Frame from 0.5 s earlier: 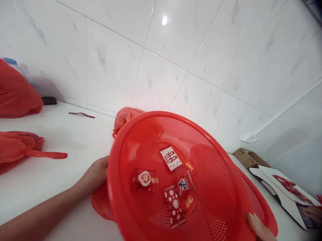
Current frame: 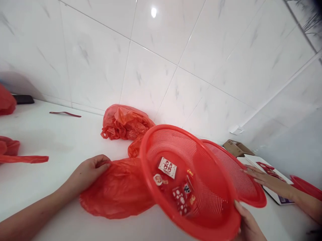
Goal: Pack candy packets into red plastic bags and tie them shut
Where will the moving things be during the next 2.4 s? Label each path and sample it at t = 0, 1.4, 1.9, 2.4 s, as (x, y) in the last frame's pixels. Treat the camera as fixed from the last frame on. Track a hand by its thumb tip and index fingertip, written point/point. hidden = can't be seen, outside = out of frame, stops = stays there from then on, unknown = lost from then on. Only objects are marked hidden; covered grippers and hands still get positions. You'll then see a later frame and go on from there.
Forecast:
red plastic colander basket: (190, 182) (211, 181) stops
bunch of red candy packets: (180, 193) hidden hidden (217, 177)
left hand: (111, 165)/(110, 168) (109, 158)/(109, 163) stops

